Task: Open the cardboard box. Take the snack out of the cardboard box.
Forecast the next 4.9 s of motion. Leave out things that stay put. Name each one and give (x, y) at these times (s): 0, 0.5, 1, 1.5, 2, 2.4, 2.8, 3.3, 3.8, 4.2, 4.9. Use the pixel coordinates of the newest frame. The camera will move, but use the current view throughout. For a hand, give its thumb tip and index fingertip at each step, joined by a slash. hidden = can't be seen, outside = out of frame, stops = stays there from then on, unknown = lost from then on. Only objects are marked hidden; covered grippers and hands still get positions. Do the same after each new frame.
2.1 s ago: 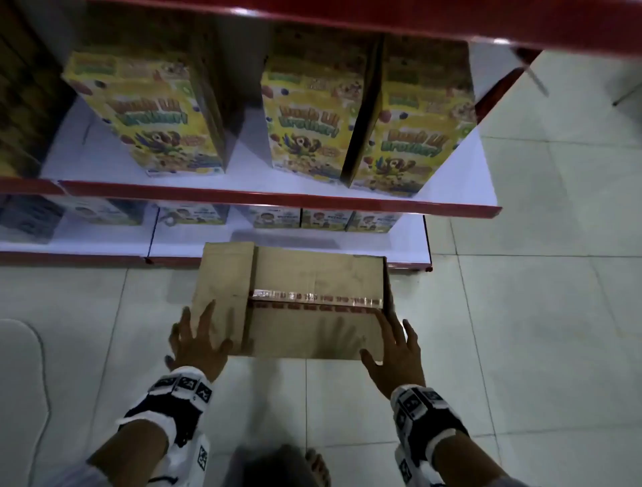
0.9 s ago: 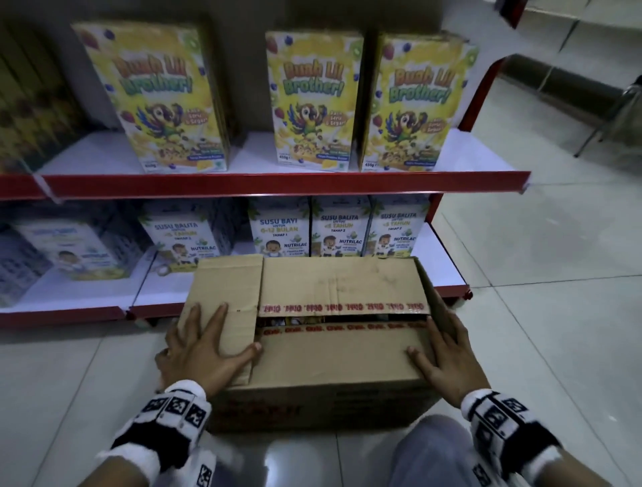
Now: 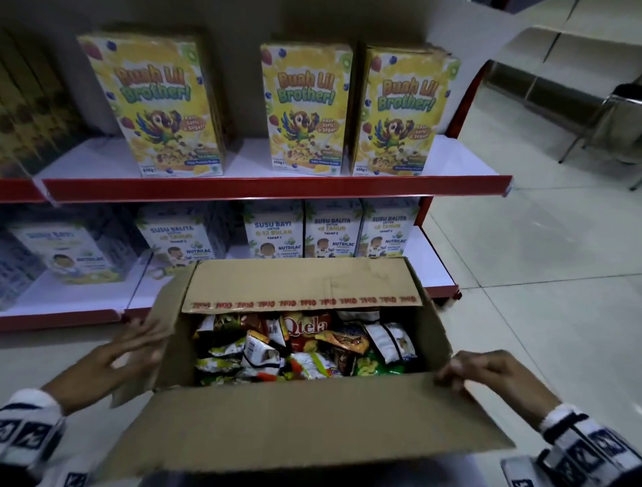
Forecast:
brown cardboard box: (306, 362) (304, 361) (305, 356) (308, 373) (306, 354) (305, 355) (308, 353) (302, 345) stops
yellow Sukro snack packet: hidden hidden (311, 292) (311, 292) (311, 292) (306, 289) (305, 292) (303, 258) (287, 239) (307, 265) (238, 291)
left hand: (165, 403)/(188, 344) (205, 395)/(209, 398) (195, 323)/(186, 306) (174, 350)/(169, 327) (187, 329)/(181, 309) (185, 321)/(180, 307) (192, 315)/(180, 304) (252, 278)/(251, 250) (294, 249)/(290, 235) (302, 269)/(297, 252) (234, 285)/(233, 273)
right hand: (445, 370)/(433, 372) (402, 363)/(397, 355) (371, 295)/(371, 251) (359, 265)/(355, 252) (349, 267)/(344, 249) (314, 298)/(314, 277) (313, 303)/(313, 288) (315, 243)/(317, 248) (328, 233)/(325, 213) (313, 256)/(317, 234) (309, 315)/(316, 297)

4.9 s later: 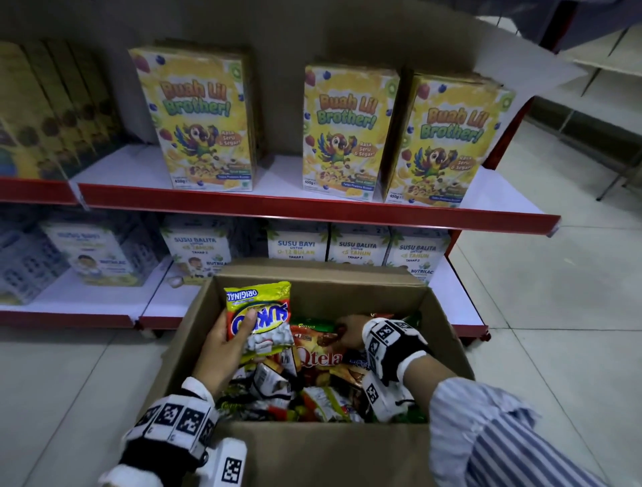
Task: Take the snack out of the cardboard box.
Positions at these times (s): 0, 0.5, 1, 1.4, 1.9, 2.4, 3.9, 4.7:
yellow Sukro snack packet: (259, 318) (257, 315) (252, 285) (286, 292) (282, 277) (248, 283) (177, 299) (245, 270)
red Qtela chip bag: (317, 352) (312, 356) (370, 292) (367, 296) (331, 334) (285, 322) (219, 324) (281, 282)
green Chitato Lite chip bag: (315, 326) (315, 326) (315, 326) (315, 326) hidden hidden (315, 312) (355, 302)
left hand: (254, 310)/(255, 298) (266, 335)/(242, 308) (249, 288)/(244, 278) (280, 272)/(280, 278) (284, 274)/(292, 262) (289, 329)/(265, 289) (223, 323)/(178, 301) (303, 279)/(280, 256)
right hand: (328, 347)/(335, 326) (339, 336)/(338, 329) (394, 231)/(385, 238) (402, 228)/(374, 257) (341, 265)/(341, 268) (315, 249)/(301, 266) (323, 301)/(332, 287) (351, 294)/(363, 270)

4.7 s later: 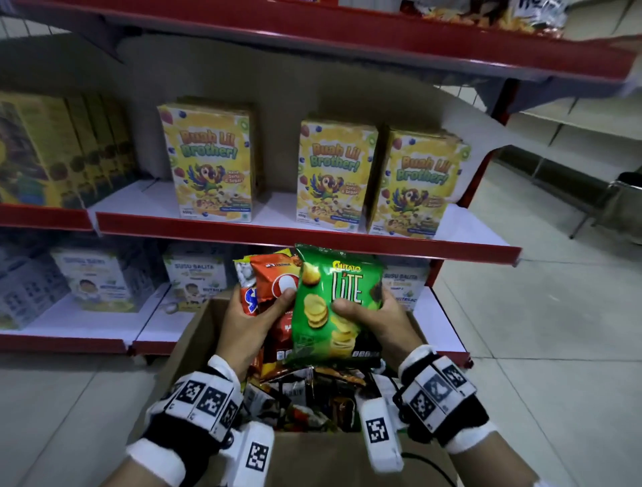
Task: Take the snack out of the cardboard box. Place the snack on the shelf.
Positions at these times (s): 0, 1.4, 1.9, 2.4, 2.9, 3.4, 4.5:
yellow Sukro snack packet: (246, 283) (267, 303) (275, 319) (266, 316) (254, 288) (246, 73) hidden
red Qtela chip bag: (276, 296) (293, 328) (299, 331) (299, 332) (286, 304) (303, 89) hidden
green Chitato Lite chip bag: (336, 305) (349, 336) (347, 349) (359, 350) (344, 324) (395, 130) hidden
left hand: (295, 293)/(275, 276) (303, 336)/(278, 300) (315, 357)/(289, 318) (306, 348)/(282, 312) (295, 316)/(264, 289) (323, 71)/(251, 104) unknown
right hand: (335, 305)/(347, 289) (360, 302)/(358, 301) (364, 316)/(370, 308) (362, 346)/(360, 332) (345, 310)/(346, 308) (409, 63)/(408, 106) unknown

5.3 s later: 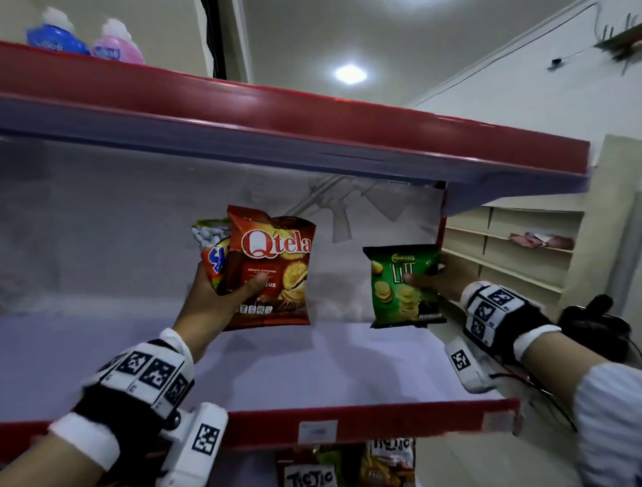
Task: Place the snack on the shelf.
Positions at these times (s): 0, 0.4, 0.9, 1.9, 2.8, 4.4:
yellow Sukro snack packet: (213, 251) (253, 255) (254, 257) (173, 300) (88, 270) (79, 301)
red Qtela chip bag: (269, 268) (296, 270) (296, 272) (269, 291) (275, 281) (275, 281)
green Chitato Lite chip bag: (403, 286) (388, 301) (386, 300) (395, 295) stops
left hand: (265, 274)/(238, 243) (295, 274)/(266, 246) (297, 275)/(266, 252) (179, 304)/(178, 297) (25, 316)/(19, 313) outside
right hand: (401, 277)/(418, 273) (397, 295)/(412, 294) (395, 283)/(420, 288) (264, 295)/(299, 276) (88, 268)/(115, 265) (85, 254)/(111, 253)

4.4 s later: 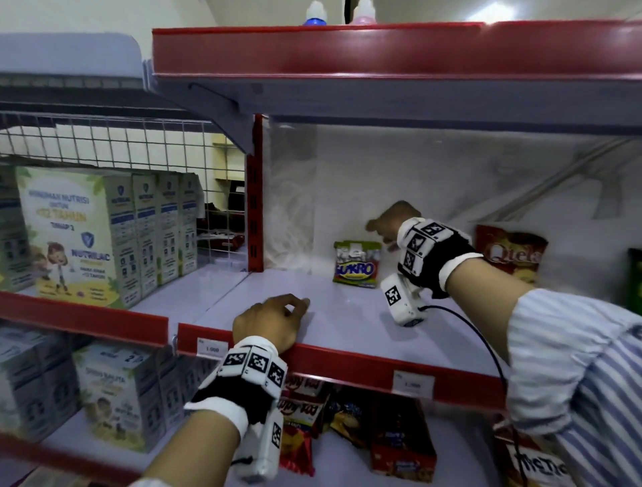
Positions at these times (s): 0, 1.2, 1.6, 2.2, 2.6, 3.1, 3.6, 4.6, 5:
yellow Sukro snack packet: (356, 264) (341, 288) (349, 266) (353, 261) (351, 273) (349, 266) (353, 261) (369, 275) (369, 275)
left hand: (305, 300)/(302, 310) (313, 327)/(300, 316) (317, 326)/(309, 305) (317, 327)/(309, 305) (318, 329)/(308, 305) (317, 330)/(309, 305) (315, 331)/(308, 306) (335, 355)/(333, 358) outside
right hand: (366, 223)/(376, 224) (356, 314)/(363, 294) (358, 251)/(366, 255) (363, 266)/(370, 257) (367, 270)/(373, 266) (369, 264)/(369, 254) (362, 270)/(369, 258) (452, 310)/(451, 313) outside

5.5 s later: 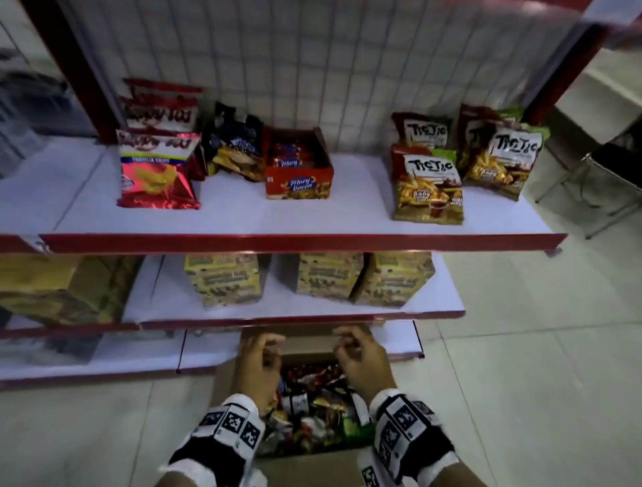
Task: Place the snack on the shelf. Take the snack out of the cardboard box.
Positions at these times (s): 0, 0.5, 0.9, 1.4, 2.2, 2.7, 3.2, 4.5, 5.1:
black and orange TicTac packet: hidden (330, 400) (330, 400) (330, 400) (325, 364) (340, 361) (342, 357) (348, 361) (356, 368)
yellow Sukro snack packet: hidden (314, 431) (314, 431) (314, 431) (314, 431) (314, 427) (320, 420) (321, 360) (332, 365)
black and white snack packet: hidden hidden hidden hidden hidden hidden (288, 425) (286, 420) (297, 380)
left hand: (275, 356)/(285, 345) (294, 381)/(298, 378) (311, 373)/(304, 380) (324, 397)/(316, 386) (315, 383)/(310, 354) (305, 437)/(317, 414) (310, 407)/(312, 399) (286, 425)/(294, 398) (289, 374)/(296, 373)
right hand: (335, 348)/(330, 339) (330, 372)/(328, 366) (326, 368)/(326, 361) (332, 371)/(334, 363) (330, 370)/(335, 359) (346, 363)/(347, 353) (346, 358)/(352, 346) (342, 367)/(347, 354) (353, 372)/(343, 354)

